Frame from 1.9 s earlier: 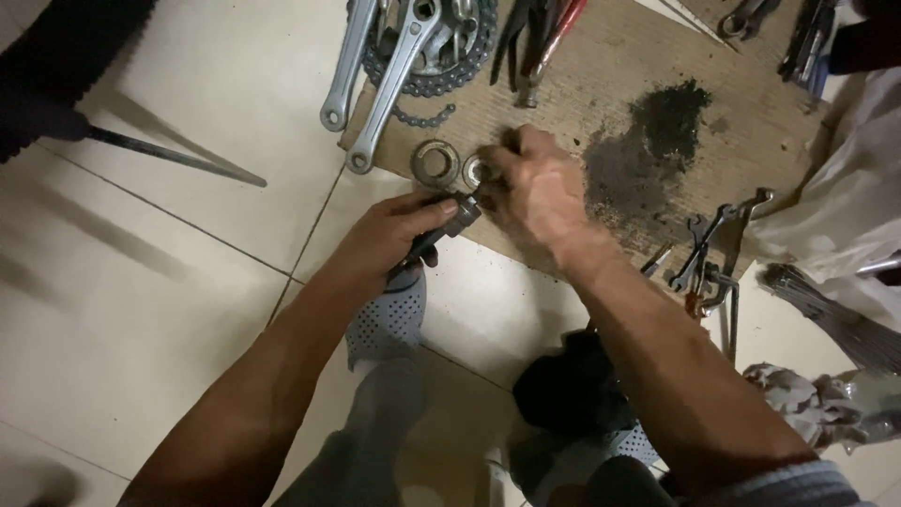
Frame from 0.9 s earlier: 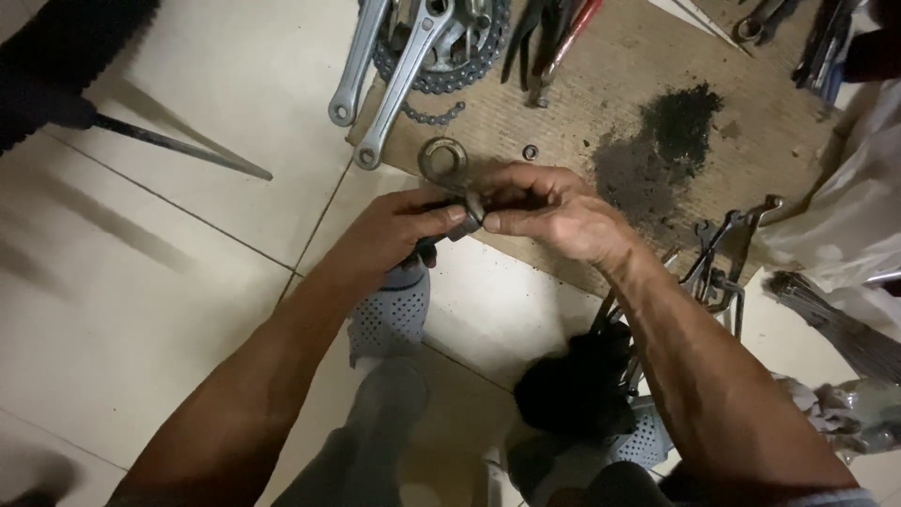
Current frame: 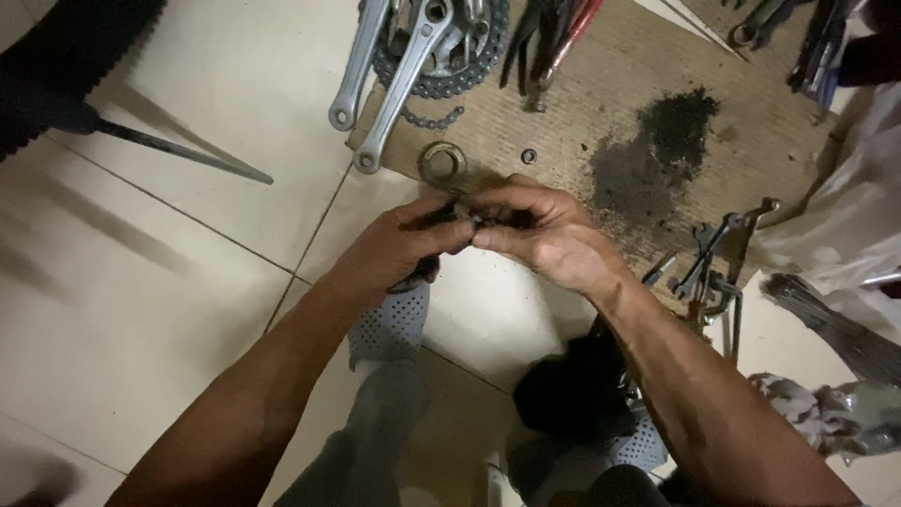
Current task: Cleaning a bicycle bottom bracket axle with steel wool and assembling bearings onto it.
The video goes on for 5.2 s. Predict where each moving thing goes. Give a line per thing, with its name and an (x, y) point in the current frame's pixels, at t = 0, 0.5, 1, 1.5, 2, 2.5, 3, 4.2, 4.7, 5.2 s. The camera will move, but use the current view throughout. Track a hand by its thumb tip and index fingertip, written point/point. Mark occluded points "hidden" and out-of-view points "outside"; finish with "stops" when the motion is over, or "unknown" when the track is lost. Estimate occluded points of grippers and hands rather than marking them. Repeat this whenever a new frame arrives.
dark steel bottom bracket axle: (436, 239) (436, 225) (442, 225) (440, 221) (440, 221) (441, 222) (446, 226) (451, 223) (463, 213) (458, 211)
silver-rimmed notched bearing cone: (466, 213) (520, 210) stops
small steel axle nut: (528, 156) (528, 156) (529, 153) (490, 208) (494, 218) (496, 214) (510, 217) (521, 213) (536, 208) (568, 221)
left hand: (471, 223)/(469, 219) (472, 206)/(457, 212) (476, 209)/(463, 224) (485, 219)/(472, 214) (489, 228)/(475, 197) (501, 237)/(476, 189) (502, 237)/(481, 192) (512, 241)/(502, 181) (527, 230)/(524, 175) (522, 228)/(518, 172)
right hand: (466, 243)/(461, 206) (550, 180)/(549, 161) (529, 174)/(531, 161) (493, 226)/(484, 194) (501, 233)/(493, 210) (502, 218)/(497, 210) (525, 179)/(505, 221) (525, 221)/(519, 201) (541, 206)/(532, 200) (531, 199)/(521, 199)

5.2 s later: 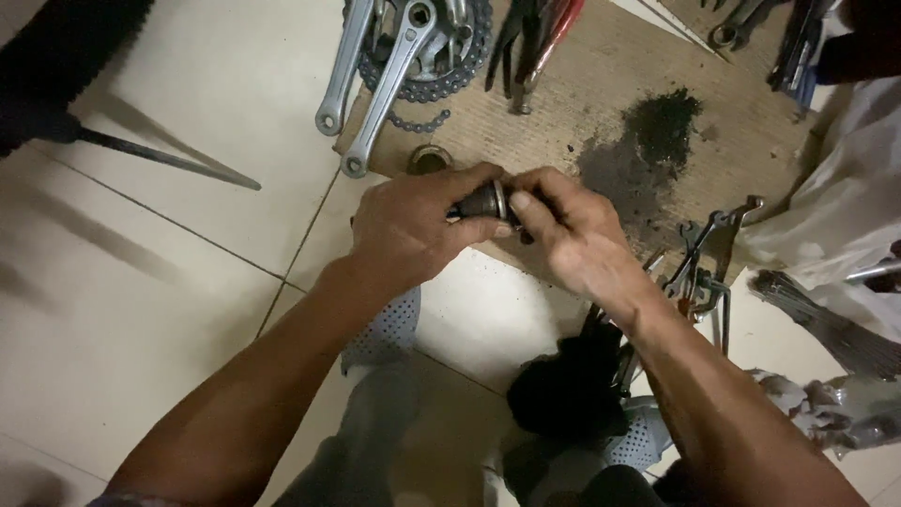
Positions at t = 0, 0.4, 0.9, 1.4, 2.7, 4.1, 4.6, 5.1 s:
dark steel bottom bracket axle: (442, 210) (455, 217) (517, 241) (585, 283) (584, 300) (529, 279) (530, 321) (548, 337)
small steel axle nut: (532, 213) (544, 220) (561, 231) (635, 289) (644, 315) hidden hidden hidden
dark steel socket wrench: hidden hidden (636, 338) (644, 349) (680, 347) (685, 375) (761, 366) (688, 291)
left hand: (506, 225)/(501, 170) (523, 236)/(513, 174) (563, 247)/(549, 265) (623, 303)/(607, 310) (624, 320)/(605, 328) (530, 287)/(547, 241) (531, 321)/(555, 299) (539, 352)/(592, 307)
right hand: (516, 196)/(506, 197) (528, 190)/(516, 211) (644, 326)/(653, 317) (632, 345)/(650, 345) (674, 314)/(643, 322) outside/(666, 486) (855, 407)/(745, 341) (729, 188)/(716, 191)

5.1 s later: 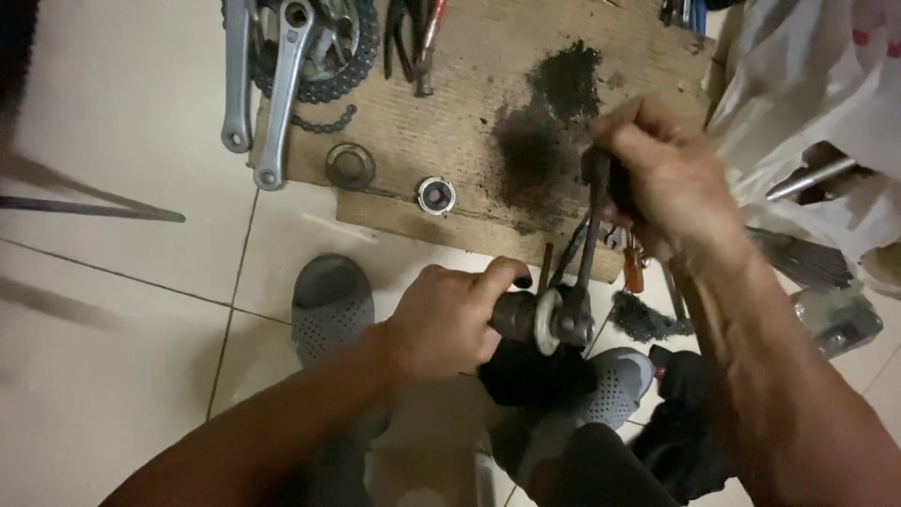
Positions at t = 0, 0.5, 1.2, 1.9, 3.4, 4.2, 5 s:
dark steel bottom bracket axle: (481, 310) (441, 230) (436, 204) (488, 204) (350, 228) (373, 228) (399, 252)
silver-rimmed notched bearing cone: (436, 196) (436, 196) (436, 196) (436, 196) (420, 182) hidden (414, 205)
small steel axle nut: hidden hidden (426, 122) (462, 139) hidden hidden hidden
small steel axle nut: hidden hidden (447, 281) (511, 259) (385, 176) (435, 189) (442, 210)
dark steel socket wrench: (590, 237) (539, 267) (554, 292) hidden (477, 277) stops
left hand: (477, 326)/(517, 272) (454, 232)/(453, 205) (456, 157)/(468, 171) (508, 163)/(538, 182) (337, 241)/(359, 221) (385, 242)/(373, 213) (399, 249)/(401, 261)
right hand: (608, 129)/(598, 134) (578, 274)/(558, 252) (547, 298)/(556, 301) (512, 270)/(500, 259) (416, 198)/(413, 147) (440, 179)/(436, 211) (445, 222)/(423, 207)

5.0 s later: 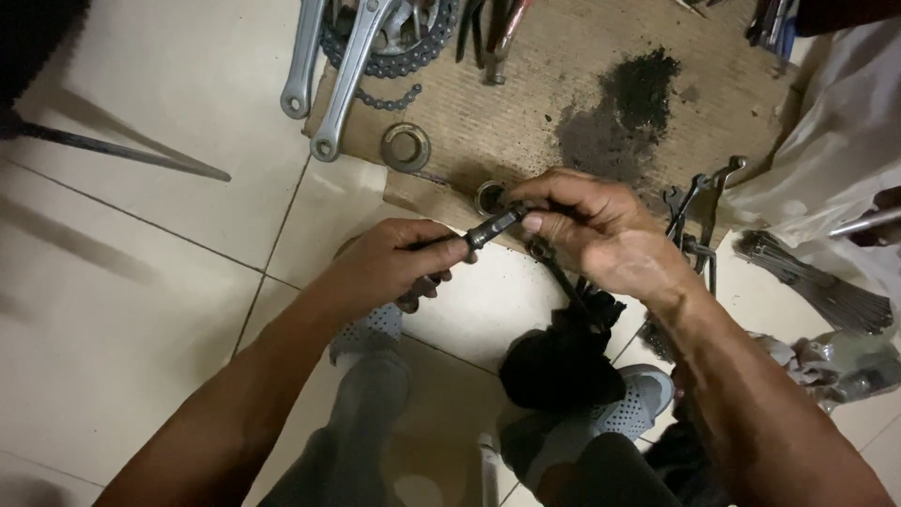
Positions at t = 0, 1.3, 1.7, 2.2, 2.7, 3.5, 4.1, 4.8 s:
dark steel bottom bracket axle: (462, 246) (443, 245) (440, 246) (434, 240) (436, 229) (432, 201) (395, 171) (426, 203)
silver-rimmed notched bearing cone: (491, 199) (491, 199) (491, 199) (491, 199) (491, 199) (491, 199) (478, 191) (471, 164)
small steel axle nut: (521, 210) (511, 199) (505, 199) (495, 188) (497, 177) (492, 139) hidden hidden
left hand: (466, 244)/(459, 254) (452, 238)/(448, 250) (442, 232)/(444, 258) (446, 239)/(448, 237) (444, 215)/(450, 231) (446, 198)/(451, 202) (401, 162)/(409, 179) (437, 205)/(439, 209)
right hand: (523, 223)/(501, 205) (512, 205)/(493, 180) (508, 210)/(488, 188) (501, 201)/(482, 179) (501, 189)/(488, 166) (493, 162)/(502, 154) (477, 202)/(469, 157) (470, 193)/(478, 136)

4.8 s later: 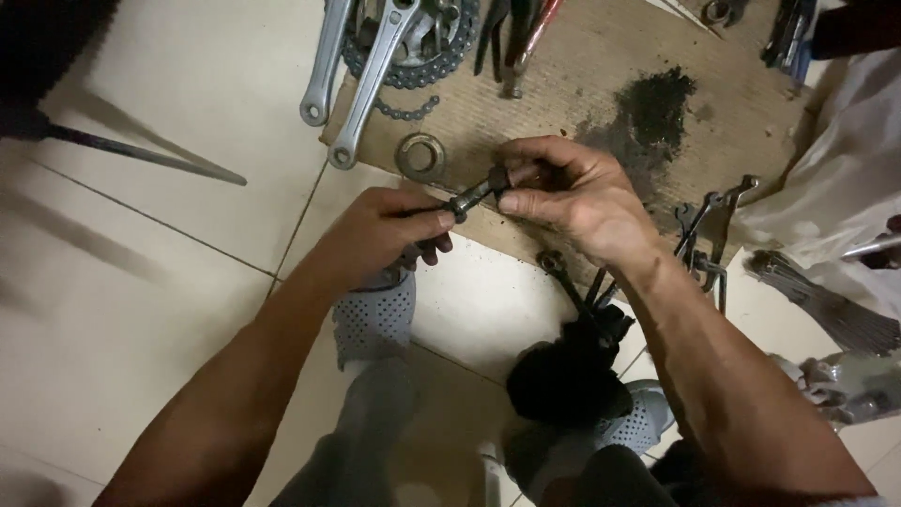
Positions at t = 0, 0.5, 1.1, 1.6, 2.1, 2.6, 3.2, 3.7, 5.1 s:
dark steel bottom bracket axle: (445, 215) (442, 231) (436, 243) (404, 232) (398, 228) (394, 223) (414, 220) (419, 224) (449, 218)
silver-rimmed notched bearing cone: (500, 183) (476, 207) (457, 225) (417, 219) (412, 217) (407, 207) hidden hidden hidden
small steel axle nut: hidden hidden (502, 162) (502, 162) (502, 162) (502, 162) (502, 162) (502, 162) (520, 177)
wide tarnished metal bearing cup: (420, 156) (420, 156) (420, 156) (420, 156) (421, 155) (442, 183) (435, 196) (440, 206) (467, 211)
left hand: (457, 218)/(457, 221) (465, 227)/(468, 230) (457, 207)/(454, 238) (421, 206)/(417, 207) (412, 206)/(405, 201) (415, 201)/(413, 193) (436, 208)/(434, 178) (437, 186)/(441, 176) (468, 220)/(465, 179)
right hand: (492, 208)/(501, 151) (486, 212)/(492, 169) (460, 252)/(471, 192) (504, 175)/(503, 154) (451, 197)/(431, 165) (464, 214)/(457, 164) (449, 220)/(447, 177) (451, 233)/(449, 210) (520, 189)/(515, 161)

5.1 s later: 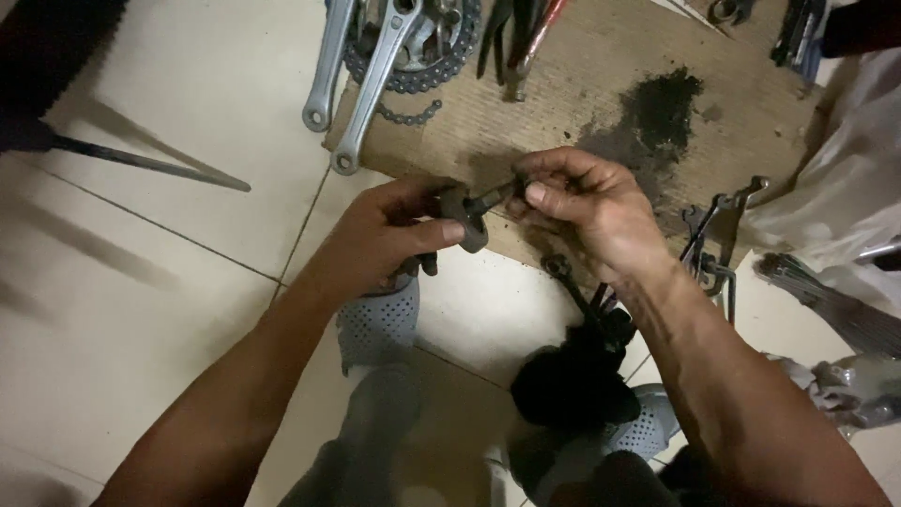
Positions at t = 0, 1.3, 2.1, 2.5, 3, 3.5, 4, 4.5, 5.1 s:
dark steel bottom bracket axle: (448, 225) (469, 248) (473, 254) (474, 256) (479, 260) (484, 252) (489, 240) (450, 196) (462, 162)
silver-rimmed notched bearing cone: hidden hidden hidden hidden hidden hidden (508, 232) (456, 163) (450, 127)
small steel axle nut: (520, 183) (529, 234) (547, 221) (546, 229) (556, 237) (531, 202) (503, 162) (470, 116) (435, 83)
wide tarnished metal bearing cup: (465, 220) (491, 248) (506, 248) (505, 251) (525, 254) (532, 244) (563, 208) (509, 202) (522, 202)
left hand: (466, 228)/(464, 186) (496, 275)/(484, 211) (508, 224)/(507, 231) (499, 237)/(512, 231) (514, 234)/(516, 233) (498, 234)/(504, 212) (501, 229)/(508, 224) (453, 177)/(470, 210) (478, 172)/(484, 149)
right hand: (519, 195)/(515, 166) (533, 218)/(532, 242) (550, 229)/(550, 215) (547, 232)/(550, 243) (554, 209)/(559, 253) (555, 237)/(549, 214) (565, 216)/(584, 190) (508, 239)/(524, 190) (478, 251)/(494, 219)

